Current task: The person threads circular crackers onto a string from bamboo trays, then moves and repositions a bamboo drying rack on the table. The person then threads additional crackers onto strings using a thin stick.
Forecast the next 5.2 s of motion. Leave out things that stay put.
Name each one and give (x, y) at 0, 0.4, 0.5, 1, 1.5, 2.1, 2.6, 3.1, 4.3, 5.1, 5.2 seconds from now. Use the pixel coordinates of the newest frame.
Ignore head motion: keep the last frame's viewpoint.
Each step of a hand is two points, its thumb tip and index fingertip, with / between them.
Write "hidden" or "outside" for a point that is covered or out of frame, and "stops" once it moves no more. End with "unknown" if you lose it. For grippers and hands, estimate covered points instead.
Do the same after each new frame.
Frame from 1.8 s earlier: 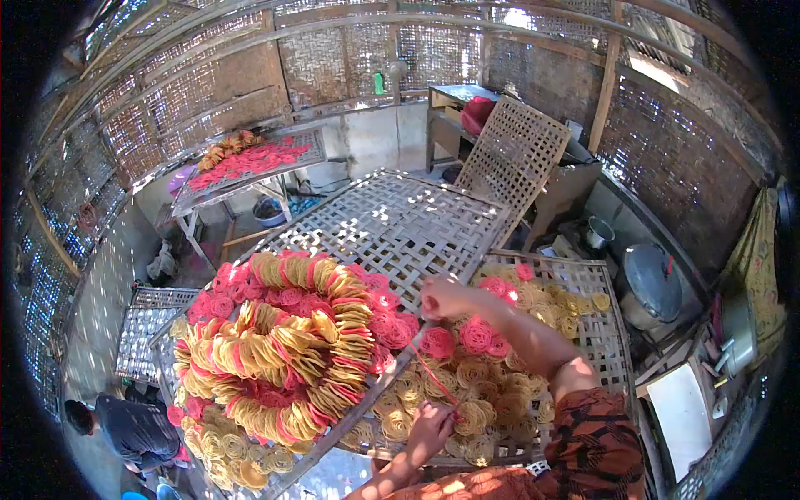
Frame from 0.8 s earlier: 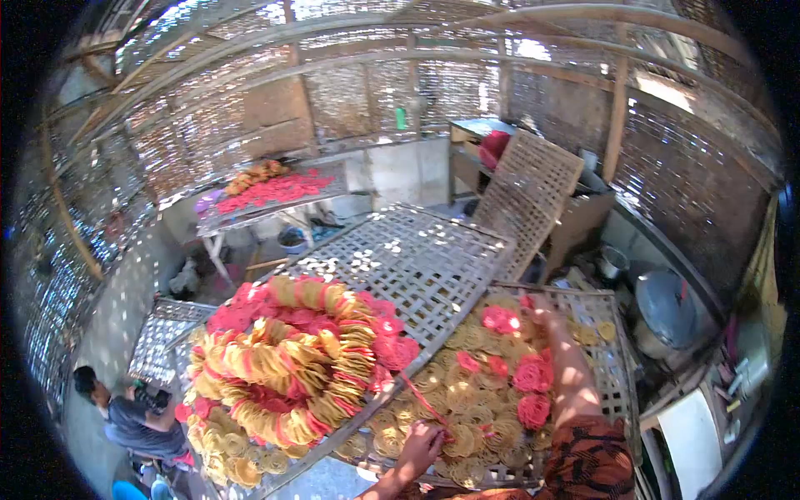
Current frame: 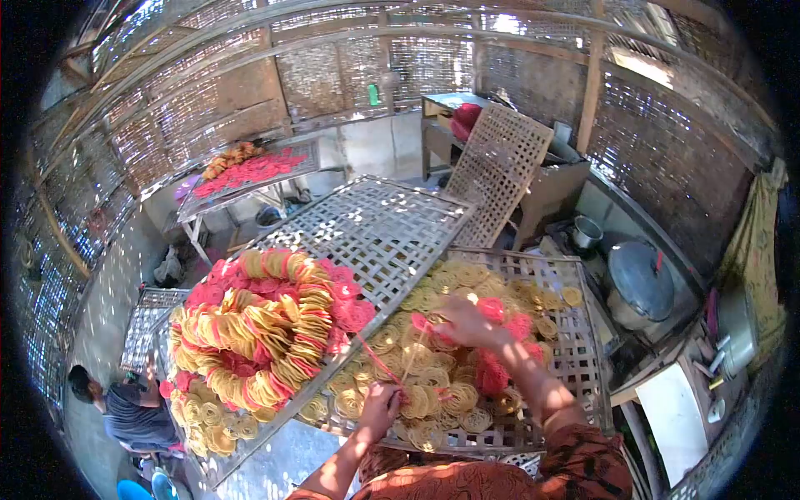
thin bamboo threading stick: (409, 366) (406, 360) (404, 349) (435, 351) (448, 360) (509, 392) (508, 398) (491, 363) (445, 348) (436, 333) (435, 331)
red string with threaded crackers: (380, 361) (383, 364) (385, 359) (395, 358) (393, 357) (418, 377) (419, 381) (415, 379) (393, 365) (399, 367) (400, 366)
small stack of pink crackers: hidden hidden hidden (534, 349) (534, 342) (554, 375) (560, 364) (545, 355) (429, 403) hidden hidden
stack of yellow spiral crackers: hidden hidden hidden hidden hidden hidden hidden hidden (476, 324) (469, 375) (476, 368)
left hand: (401, 396)/(402, 392) (397, 393)/(402, 392) (400, 387)/(407, 387) (437, 371)/(441, 370) (442, 379)/(447, 378) (487, 410)/(486, 407) (485, 418)/(481, 417) (475, 382)/(477, 369) (433, 368)/(440, 370) (444, 347)/(451, 346) (444, 346)/(451, 344)
right hand: (439, 329)/(440, 311) (491, 350)/(488, 337) (505, 348)/(503, 336) (514, 344)/(510, 330) (538, 332)/(536, 315) (560, 372)/(559, 360) (561, 370)/(563, 357) (528, 370)/(535, 347) (487, 317)/(488, 296) (468, 386)/(461, 347) (475, 374)/(475, 342)

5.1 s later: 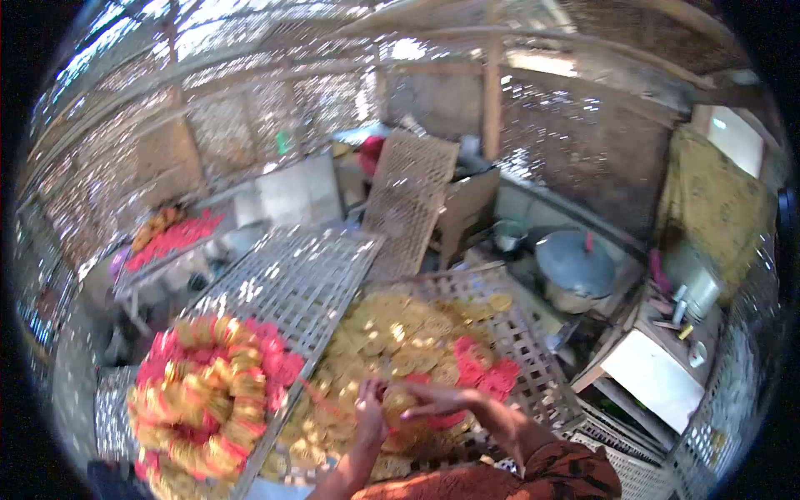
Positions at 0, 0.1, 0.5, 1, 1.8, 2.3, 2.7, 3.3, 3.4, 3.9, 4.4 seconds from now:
thin bamboo threading stick: (363, 370) (361, 369) (354, 362) (377, 374) (444, 409) (446, 408) (443, 409) stops
red string with threaded crackers: (335, 410) (335, 409) (342, 413) (344, 419) (356, 420) (359, 422) (364, 422) (365, 423) (366, 424) (371, 424) (379, 424)
stack of yellow spiral crackers: (402, 405) (409, 396) (407, 393) (414, 406) (483, 365) (482, 363) (484, 359) (481, 360) (478, 362) stops
left hand: (374, 382)/(380, 380) (373, 382)/(380, 379) (377, 382)/(383, 378) (389, 386)/(397, 386) (419, 437)/(424, 437) (422, 438)/(427, 437) (420, 438)/(426, 436) (424, 439)/(429, 438) (425, 439)/(430, 439) (422, 436)/(428, 433) (421, 435)/(427, 430)
right hand: (404, 416)/(388, 380) (409, 402)/(403, 371) (409, 396)/(424, 376) (406, 417)/(406, 396) (481, 379)/(488, 349) (491, 380)/(493, 342) (492, 375)/(496, 341) (488, 374)/(494, 343) (485, 375)/(490, 344) (489, 364)/(488, 344) (485, 374)/(484, 351)

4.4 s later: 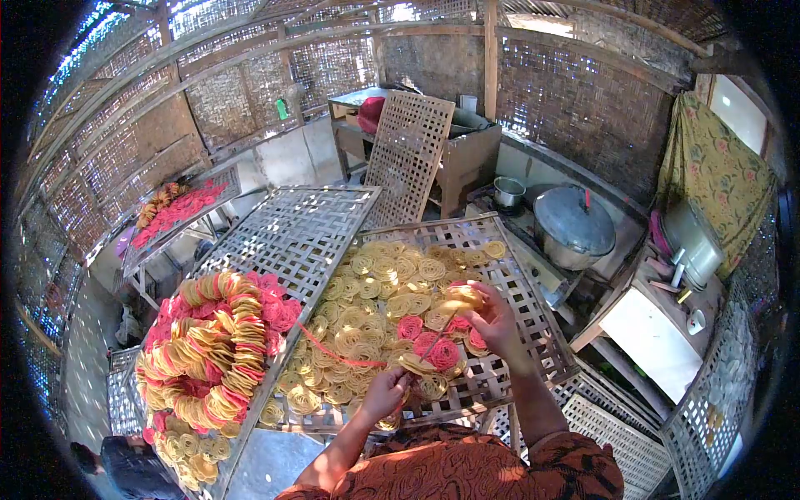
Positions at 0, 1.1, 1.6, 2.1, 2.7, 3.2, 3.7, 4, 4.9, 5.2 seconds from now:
thin bamboo threading stick: (429, 347) (406, 348) (408, 349) (404, 346) (385, 340) (366, 338) (365, 336) (370, 336) (384, 345) (395, 345)
red string with threaded crackers: (370, 364) (387, 362) (389, 362) (388, 360) (372, 358) (361, 351) (360, 348) (362, 348) (374, 357) (383, 358)
stack of yellow spiral crackers: (462, 299) (399, 359) (400, 360) (399, 358) (381, 353) (368, 347) (367, 346) (369, 346) (382, 353) (391, 354)
few pink spiral crackers: hidden hidden hidden hidden hidden hidden hidden hidden (411, 324) (422, 296)
left hand: (411, 376)/(418, 371) (391, 375)/(397, 368) (392, 376)/(396, 372) (388, 370)/(396, 366) (378, 370)/(385, 363) (368, 365)/(375, 359) (369, 365)/(375, 363) (370, 362)/(378, 359) (372, 372)/(379, 366) (381, 373)/(387, 368)
right hand: (471, 309)/(470, 285) (443, 327)/(443, 310) (455, 297)/(460, 295) (447, 289)/(449, 288) (427, 293)/(428, 291) (393, 304)/(396, 298) (395, 299)/(395, 295) (403, 283)/(403, 280) (413, 318)/(419, 309) (430, 297)/(436, 294)

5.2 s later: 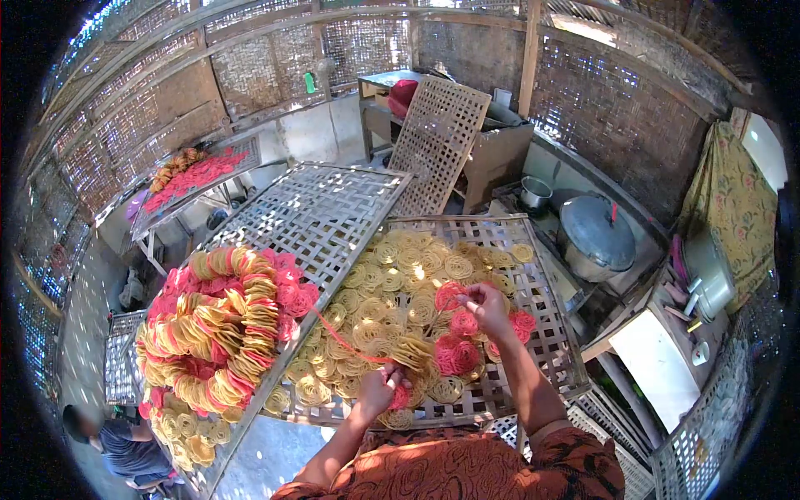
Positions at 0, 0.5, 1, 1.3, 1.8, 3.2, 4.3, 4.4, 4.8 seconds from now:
thin bamboo threading stick: (416, 344) (423, 346) (430, 348) (419, 344) (419, 285) (396, 303) (390, 303) (390, 304) (405, 308)
red string with threaded crackers: (402, 356) (412, 355) (416, 359) (411, 356) (414, 368) (394, 373) stops
stack of yellow spiral crackers: (411, 352) (418, 353) (422, 358) (414, 354) (415, 377) hidden hidden hidden hidden
stack of yellow spiral crackers: hidden hidden hidden hidden hidden (458, 264) (420, 314) (423, 301) (438, 286)
few pink spiral crackers: (450, 296) (463, 323) (474, 309) (432, 341) (420, 338) hidden hidden hidden hidden
left hand: (399, 372)/(405, 367) (404, 374)/(408, 368) (407, 379)/(413, 370) (404, 373)/(410, 365) (414, 311)/(422, 306) (388, 332)/(397, 331) (383, 331)/(393, 330) (383, 331)/(394, 331) (391, 338)/(399, 337)
right hand: (459, 298)/(464, 295) (461, 330)/(462, 314) (486, 297)/(484, 298) (470, 301)/(462, 305) (433, 257)/(429, 259) (459, 268)/(469, 255) (427, 314)/(416, 296) (433, 304)/(422, 285) (439, 281)/(435, 275)

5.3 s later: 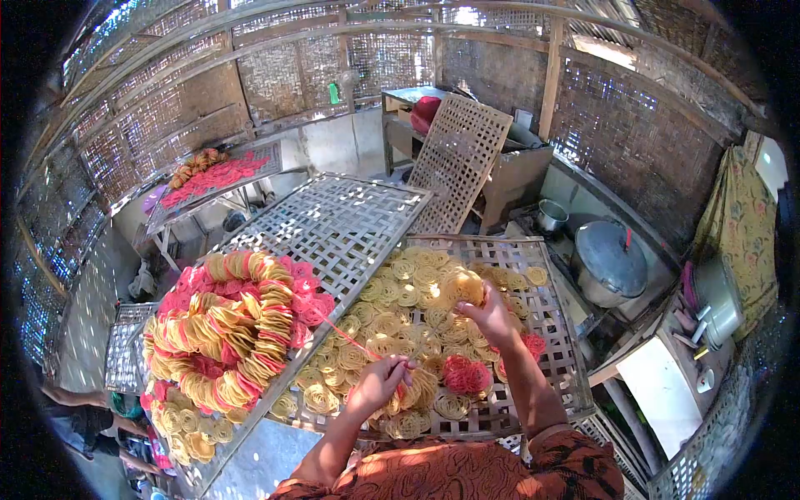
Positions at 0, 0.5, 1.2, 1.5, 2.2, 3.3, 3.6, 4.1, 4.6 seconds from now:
thin bamboo threading stick: (426, 336) (427, 342) (431, 343) (426, 344) (375, 334) (398, 339) (406, 342) (415, 347) (422, 351)
red string with threaded crackers: (410, 389) (413, 391) (415, 385) (413, 383) (396, 381) (397, 382) (404, 384) (413, 382) (417, 382)
stack of yellow spiral crackers: (462, 290) (461, 297) (467, 299) (458, 296) (376, 345) hidden hidden hidden hidden
few yellow spiral crackers: hidden hidden hidden hidden (434, 288) (441, 306) (442, 306) (451, 302) (443, 317)
left hand: (404, 365)/(410, 366) (404, 371)/(411, 368) (404, 375)/(413, 374) (402, 374)/(410, 372) (370, 362)/(379, 356) (386, 369)/(392, 365) (391, 373)/(396, 369) (396, 377)/(402, 374) (399, 380)/(403, 378)
right hand: (459, 306)/(465, 282) (470, 308)/(467, 285) (477, 302)/(467, 292) (460, 316)/(456, 300) (436, 293)/(441, 279) (444, 312)/(443, 296) (459, 306)/(449, 296) (457, 317)/(463, 293) (456, 336)/(451, 319)

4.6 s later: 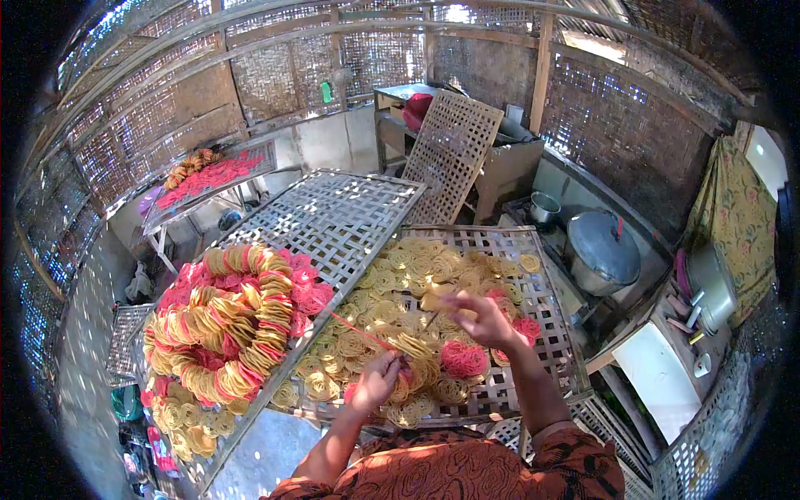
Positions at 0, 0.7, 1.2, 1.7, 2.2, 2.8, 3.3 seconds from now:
thin bamboo threading stick: (420, 334) (421, 331) (428, 331) (430, 333) (424, 336) (442, 338) (438, 336)
few yellow spiral crackers: (439, 297) (414, 338) hidden hidden hidden hidden hidden
few pink spiral crackers: hidden (453, 352) (453, 352) (453, 352) (482, 325) (488, 306) (473, 305)
left hand: (398, 363)/(402, 361) (401, 361)/(409, 357) (404, 362)/(412, 357) (405, 363)/(412, 361) (401, 363)/(410, 358) (415, 367)/(421, 366) (413, 363)/(420, 363)
right hand: (453, 315)/(447, 300) (452, 316)/(452, 308) (479, 288)/(479, 289) (467, 312)/(468, 310) (486, 326)/(491, 313) (487, 312)/(494, 305) (479, 315)/(483, 306)

